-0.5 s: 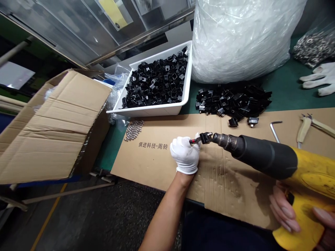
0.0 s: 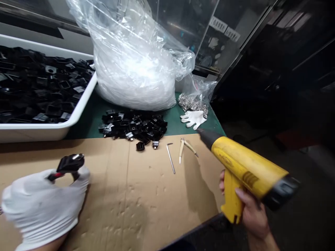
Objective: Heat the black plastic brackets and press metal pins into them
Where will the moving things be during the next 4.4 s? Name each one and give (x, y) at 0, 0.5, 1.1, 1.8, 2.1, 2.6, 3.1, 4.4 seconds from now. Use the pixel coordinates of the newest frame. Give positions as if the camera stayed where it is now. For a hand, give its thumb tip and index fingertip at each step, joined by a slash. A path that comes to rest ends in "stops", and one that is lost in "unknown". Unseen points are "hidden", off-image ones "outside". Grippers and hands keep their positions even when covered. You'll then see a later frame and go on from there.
yellow heat gun: (242, 167) (222, 148) (213, 153) stops
red and black pliers: (81, 176) (82, 166) (69, 180) (72, 241) (78, 239) (80, 238) (78, 242) (96, 233)
metal hex key: (171, 158) (171, 158) (169, 157) (151, 175) (138, 188) (134, 195) (133, 198) (137, 198)
black plastic bracket: (96, 166) (93, 154) (77, 155) (97, 204) (103, 203) (105, 204) (105, 204) (115, 198)
small metal pin: (103, 161) (101, 151) (81, 151) (102, 202) (109, 201) (111, 202) (111, 204) (120, 198)
right hand: (234, 186)/(224, 175) (222, 159)/(227, 151) (173, 166)/(168, 158) unknown

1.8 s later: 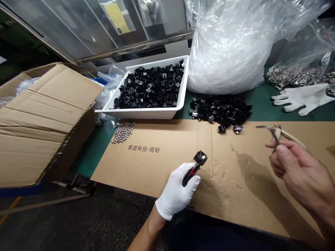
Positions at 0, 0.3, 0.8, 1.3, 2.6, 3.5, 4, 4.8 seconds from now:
red and black pliers: (192, 172) (194, 172) (195, 172) (194, 174) (202, 175) (201, 166) (196, 164) (200, 168)
metal hex key: (237, 152) (229, 158) (225, 161) (223, 164) (227, 166) (214, 159) (210, 158) (215, 164)
black plastic bracket: (200, 158) (204, 159) (204, 160) (205, 160) (211, 159) (202, 152) (197, 152) (202, 154)
small metal pin: (203, 158) (207, 159) (208, 160) (209, 161) (214, 160) (205, 152) (200, 152) (206, 154)
left hand: (198, 177)/(200, 169) (199, 177)/(202, 171) (201, 177)/(202, 173) (201, 178)/(200, 182) (208, 174)/(209, 189) (202, 166)/(207, 181) (200, 166)/(204, 180) (203, 169)/(209, 179)

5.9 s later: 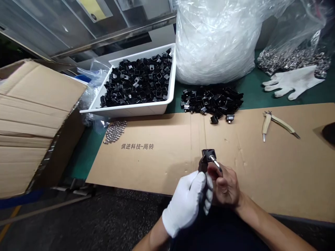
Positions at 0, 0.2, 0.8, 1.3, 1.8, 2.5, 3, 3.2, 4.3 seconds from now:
red and black pliers: (203, 170) (206, 172) (205, 171) (194, 167) (162, 172) (135, 177) (135, 175) (133, 174) (119, 109)
metal hex key: (218, 166) (219, 165) (223, 161) (209, 152) (166, 151) (129, 131) (121, 132) (115, 129) (196, 148)
black plastic bracket: (209, 155) (212, 157) (211, 157) (199, 152) (159, 155) (129, 164) (129, 163) (129, 163) hidden
small metal pin: (211, 158) (213, 158) (212, 155) (199, 148) (159, 143) (122, 129) hidden hidden hidden
left hand: (205, 171)/(212, 189) (203, 174)/(216, 193) (204, 174)/(217, 192) (194, 168)/(206, 182) (156, 171)/(171, 176) (128, 176)/(146, 175) (127, 175)/(146, 173) (129, 174)/(147, 173) (121, 115)/(113, 112)
right hand: (219, 182)/(204, 172) (217, 181)/(206, 173) (223, 169)/(217, 177) (211, 158)/(209, 174) (164, 152)/(168, 158) (127, 133)/(131, 131) (120, 134)/(123, 131) (119, 134)/(120, 132) (203, 152)/(197, 149)

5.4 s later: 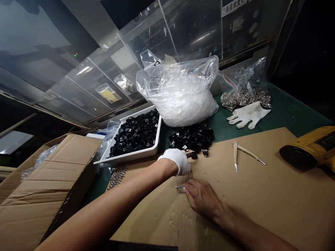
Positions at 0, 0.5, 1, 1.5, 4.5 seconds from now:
yellow heat gun: (311, 149) (311, 149) (311, 149) (311, 149) (261, 170)
red and black pliers: (188, 155) (185, 164) (180, 163) (181, 162) (175, 178)
metal hex key: (181, 187) (180, 188) (181, 189) (180, 189) (199, 173)
black plastic bracket: (194, 155) (190, 163) (190, 164) (189, 164) (186, 167)
left hand: (188, 168)/(183, 163) (189, 176)/(181, 170) (174, 169)/(176, 162) (175, 166)/(177, 161) (180, 178)/(179, 175)
right hand: (184, 192)/(185, 192) (184, 194)/(184, 190) (184, 194)/(187, 193) (185, 193)/(187, 193) (262, 197)/(249, 198)

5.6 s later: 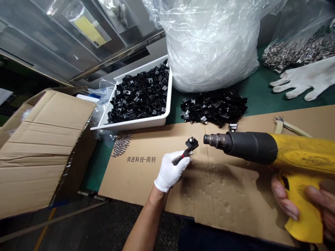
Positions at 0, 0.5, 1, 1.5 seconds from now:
yellow heat gun: (288, 153) (281, 154) (279, 155) (276, 156)
right hand: (306, 193)/(282, 186) (301, 190)/(277, 182) unknown

